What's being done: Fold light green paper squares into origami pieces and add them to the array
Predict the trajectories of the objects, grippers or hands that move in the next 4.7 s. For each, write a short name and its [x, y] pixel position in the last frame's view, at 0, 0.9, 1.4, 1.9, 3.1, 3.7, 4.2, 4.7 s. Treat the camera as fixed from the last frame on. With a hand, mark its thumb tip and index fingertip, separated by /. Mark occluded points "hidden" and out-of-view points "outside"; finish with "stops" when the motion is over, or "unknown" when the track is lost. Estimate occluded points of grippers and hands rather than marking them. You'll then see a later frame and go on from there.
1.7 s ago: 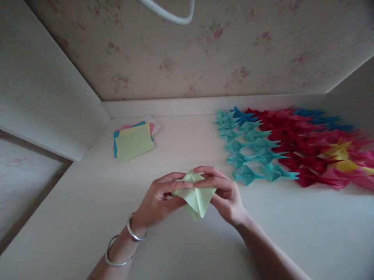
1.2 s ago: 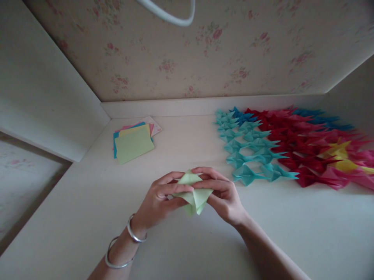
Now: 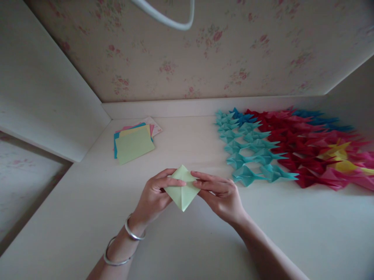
light green folded paper: [182, 187] [191, 184] [199, 184] [198, 182] [189, 189] [187, 195] [188, 201] [188, 201]
left hand: [183, 189]/[188, 184] [180, 188]/[186, 178] [186, 193]/[195, 183] [183, 189]/[188, 185] [183, 181]/[190, 175] [186, 182]/[190, 175] [187, 185]/[190, 179] [185, 184]/[189, 179]
right hand: [196, 188]/[190, 183] [199, 182]/[197, 178] [206, 180]/[207, 177] [207, 177]/[209, 174] [197, 180]/[195, 186] [194, 186]/[194, 196] [195, 190]/[195, 199] [192, 187]/[190, 188]

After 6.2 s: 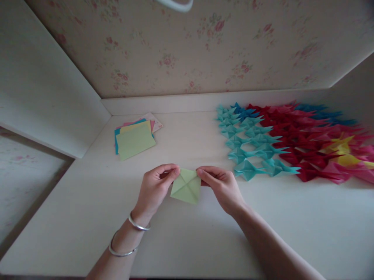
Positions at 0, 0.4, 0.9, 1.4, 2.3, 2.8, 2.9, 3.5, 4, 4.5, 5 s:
light green folded paper: [186, 186] [187, 186] [188, 188] [196, 178] [189, 190] [191, 197] [191, 197] [191, 196] [187, 190] [183, 192] [174, 189]
left hand: [180, 170]/[178, 167] [181, 171]/[180, 168] [181, 172]/[181, 169] [187, 176]/[188, 165] [187, 177]/[190, 171] [191, 179]/[197, 176] [193, 181]/[195, 174] [197, 189]/[198, 172] [189, 176]/[192, 178] [184, 172]/[186, 176] [179, 171]/[178, 168]
right hand: [197, 170]/[194, 173] [195, 173]/[192, 174] [196, 173]/[192, 169] [200, 168]/[195, 166] [189, 178]/[188, 189] [191, 174]/[187, 184] [192, 175]/[187, 183] [193, 176]/[186, 179] [190, 181]/[188, 176] [191, 181]/[185, 177] [184, 208]/[180, 175]

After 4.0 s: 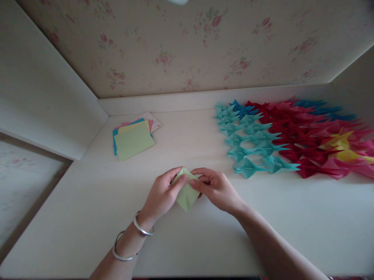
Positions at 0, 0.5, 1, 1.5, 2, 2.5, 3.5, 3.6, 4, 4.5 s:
light green folded paper: [186, 189] [183, 192] [174, 188] [189, 173] [189, 174] [193, 183] [192, 183] [191, 182] [191, 182] [192, 190]
left hand: [188, 175]/[192, 177] [184, 171]/[185, 176] [178, 171]/[177, 168] [178, 167]/[190, 169] [181, 173]/[182, 184] [182, 180]/[188, 175] [188, 182]/[188, 168] [188, 181]/[189, 172] [190, 183]/[193, 183] [189, 183]/[191, 190]
right hand: [190, 180]/[188, 176] [190, 180]/[185, 176] [184, 208]/[179, 174] [199, 174]/[192, 174] [200, 175]/[191, 170] [203, 175]/[197, 166] [197, 179]/[194, 173] [195, 178]/[193, 170] [194, 180]/[191, 173] [193, 180]/[192, 189]

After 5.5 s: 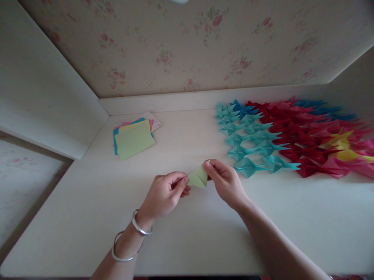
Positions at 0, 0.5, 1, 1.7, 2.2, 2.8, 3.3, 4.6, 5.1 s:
light green folded paper: [199, 177] [196, 192] [193, 184] [187, 174] [189, 173] [189, 172] [188, 174] [187, 184] [186, 176]
left hand: [189, 181]/[192, 186] [195, 186]/[190, 197] [191, 179]/[188, 188] [186, 172]/[189, 178] [188, 173]/[188, 174] [185, 169]/[189, 172] [185, 173]/[189, 170] [190, 183]/[192, 169] [186, 177]/[191, 165]
right hand: [205, 163]/[204, 175] [198, 170]/[204, 188] [199, 167]/[195, 174] [195, 171]/[191, 171] [190, 177]/[187, 171] [195, 173]/[194, 167] [195, 174]/[194, 167] [191, 176]/[188, 173] [190, 184]/[187, 174]

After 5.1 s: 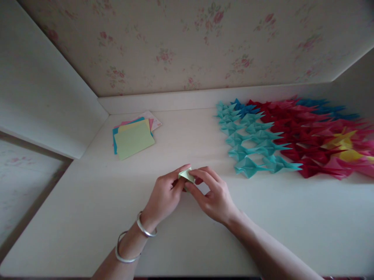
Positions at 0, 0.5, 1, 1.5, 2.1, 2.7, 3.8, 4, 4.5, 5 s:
light green folded paper: [187, 176] [196, 187] [189, 190] [187, 185] [186, 186] [192, 180] [198, 186] [202, 185] [198, 183] [190, 177]
left hand: [187, 177]/[192, 165] [190, 177]/[197, 174] [188, 176]/[187, 173] [189, 174]/[188, 170] [186, 173]/[188, 173] [187, 171]/[191, 173] [192, 180]/[196, 171] [193, 183]/[197, 174] [189, 178]/[193, 181] [183, 175]/[186, 176]
right hand: [191, 185]/[188, 174] [204, 182]/[195, 181] [201, 187]/[187, 183] [197, 184]/[186, 181] [192, 183]/[187, 175] [199, 173]/[197, 168] [200, 170]/[200, 164] [202, 167]/[201, 163] [204, 169]/[195, 166] [197, 178]/[194, 180]

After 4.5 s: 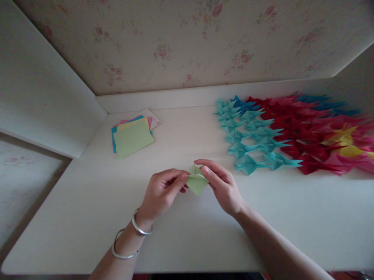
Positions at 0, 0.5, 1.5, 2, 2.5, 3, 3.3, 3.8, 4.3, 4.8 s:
light green folded paper: [197, 180] [189, 175] [188, 177] [189, 167] [188, 170] [190, 169] [190, 168] [192, 172] [192, 182] [197, 177]
left hand: [187, 176]/[192, 179] [181, 172]/[185, 174] [183, 170]/[186, 166] [183, 173]/[185, 167] [180, 169]/[181, 167] [181, 170]/[180, 161] [182, 169]/[182, 160] [186, 171]/[187, 163] [186, 171]/[187, 163] [187, 181]/[197, 174]
right hand: [203, 167]/[194, 164] [196, 175]/[193, 178] [193, 174]/[192, 170] [197, 170]/[197, 165] [198, 171]/[197, 170] [201, 166]/[199, 163] [201, 165]/[200, 162] [197, 168]/[194, 168] [194, 173]/[193, 172] [200, 164]/[196, 169]

